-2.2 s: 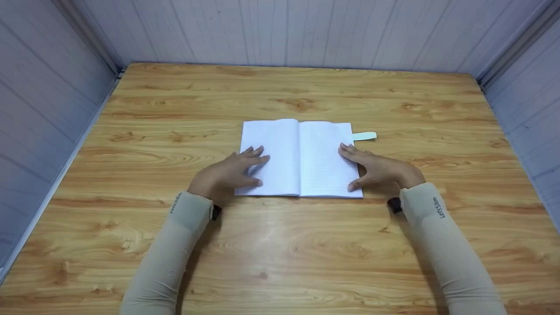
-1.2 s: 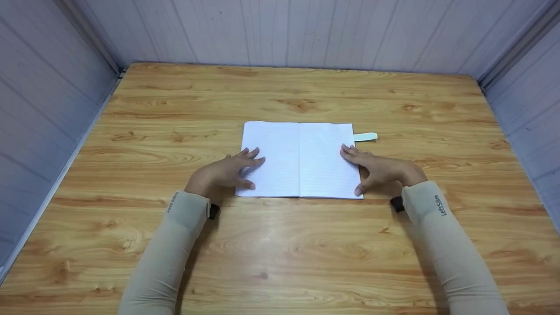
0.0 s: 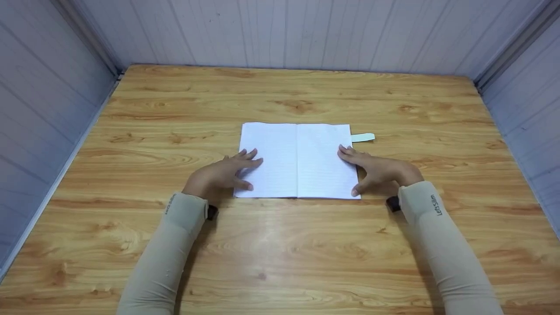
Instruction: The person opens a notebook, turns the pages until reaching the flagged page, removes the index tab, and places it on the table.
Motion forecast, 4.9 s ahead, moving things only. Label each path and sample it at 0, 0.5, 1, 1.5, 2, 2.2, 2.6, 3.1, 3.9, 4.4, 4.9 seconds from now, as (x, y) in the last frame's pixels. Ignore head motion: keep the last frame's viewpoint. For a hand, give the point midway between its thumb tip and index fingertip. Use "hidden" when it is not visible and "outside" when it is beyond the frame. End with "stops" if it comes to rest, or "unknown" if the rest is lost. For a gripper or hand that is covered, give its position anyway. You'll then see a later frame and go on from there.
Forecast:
white lined notebook page: (326, 161) (325, 160) (325, 160) (325, 160) (326, 160) (326, 160) (325, 158) (326, 158) (326, 157) (327, 148) (322, 139)

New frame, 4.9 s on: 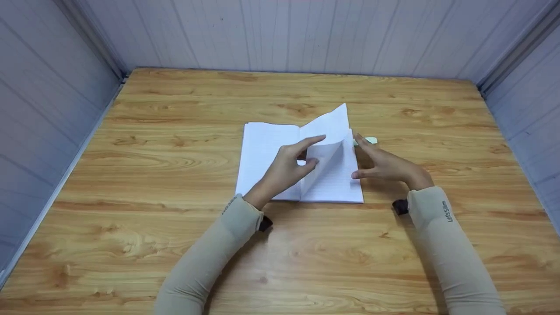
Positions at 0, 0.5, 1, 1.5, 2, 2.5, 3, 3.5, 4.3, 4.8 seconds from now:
white lined notebook page: (325, 143) (313, 144) (302, 148) (290, 152) (278, 155) (272, 162) stops
white lined notebook page: (336, 173) (336, 173) (336, 173) (336, 173) (336, 173) (336, 173) (336, 173) (336, 173) (326, 165) (326, 163)
left hand: (318, 148) (299, 145) (291, 143) (283, 146) (271, 153) (262, 171) (256, 174) unknown

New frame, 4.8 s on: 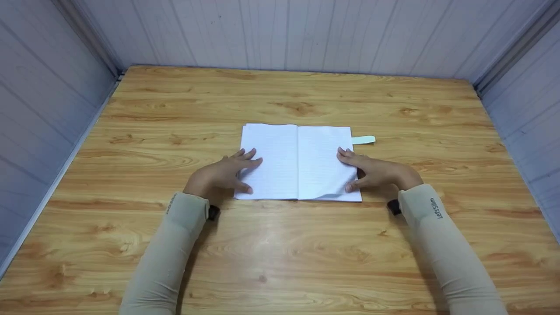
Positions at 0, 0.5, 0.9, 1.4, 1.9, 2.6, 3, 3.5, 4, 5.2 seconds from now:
white lined notebook page: (326, 162) (326, 162) (326, 162) (326, 162) (326, 162) (326, 161) (326, 161) (327, 160) (327, 160) (319, 143)
left hand: (255, 173) (256, 173) (258, 173) (281, 169) (311, 175) (334, 187) (336, 188) (336, 187) (334, 181) (309, 147)

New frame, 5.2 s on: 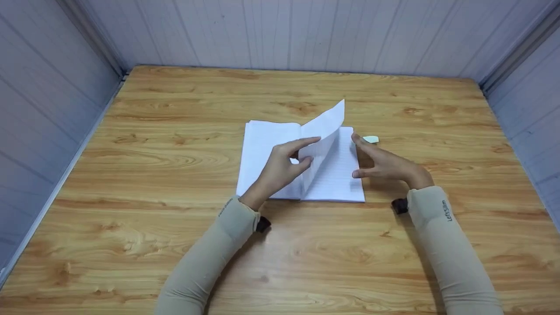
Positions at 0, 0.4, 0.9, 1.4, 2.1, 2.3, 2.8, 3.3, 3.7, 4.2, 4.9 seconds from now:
white lined notebook page: (322, 143) (312, 144) (299, 150) (292, 152) (281, 151) (278, 152) (276, 157) (272, 160) stops
left hand: (312, 147) (300, 142) (285, 140) (278, 142) (268, 144) (266, 147) (263, 164) (259, 172) (255, 174) unknown

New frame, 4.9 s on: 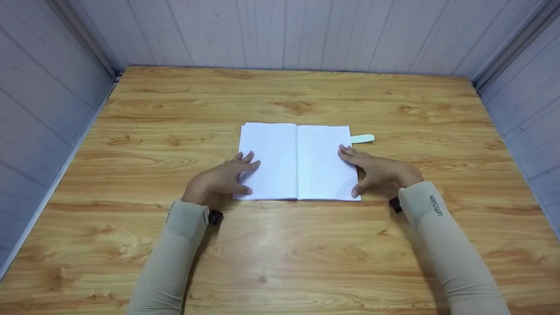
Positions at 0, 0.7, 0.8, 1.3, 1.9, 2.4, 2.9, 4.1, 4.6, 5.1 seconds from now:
white lined notebook page: (326, 163) (326, 162) (326, 162) (326, 162) (325, 161) (325, 161) (325, 160) (326, 157) (327, 151) (328, 146)
right hand: (342, 170) (340, 168) (340, 168) (340, 168) (339, 167) (339, 167) (339, 167) (342, 166) (346, 155) (348, 148)

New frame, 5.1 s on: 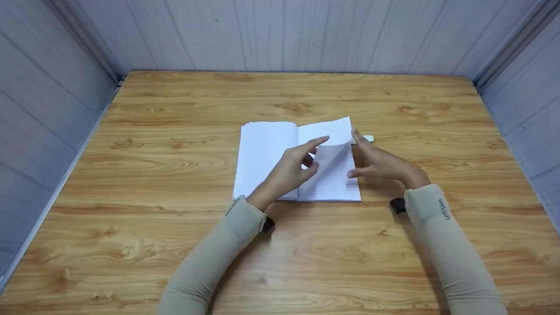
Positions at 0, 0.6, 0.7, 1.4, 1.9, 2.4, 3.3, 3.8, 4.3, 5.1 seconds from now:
white lined notebook page: (326, 147) (322, 145) (320, 145) (303, 149) (293, 153) (283, 151) (272, 162) stops
left hand: (320, 150) (310, 148) (307, 146) (285, 144) (277, 143) (272, 150) (266, 172) (256, 175) stops
right hand: (347, 149) (344, 152) (343, 153) (342, 158) (341, 159) (340, 162) (338, 170) stops

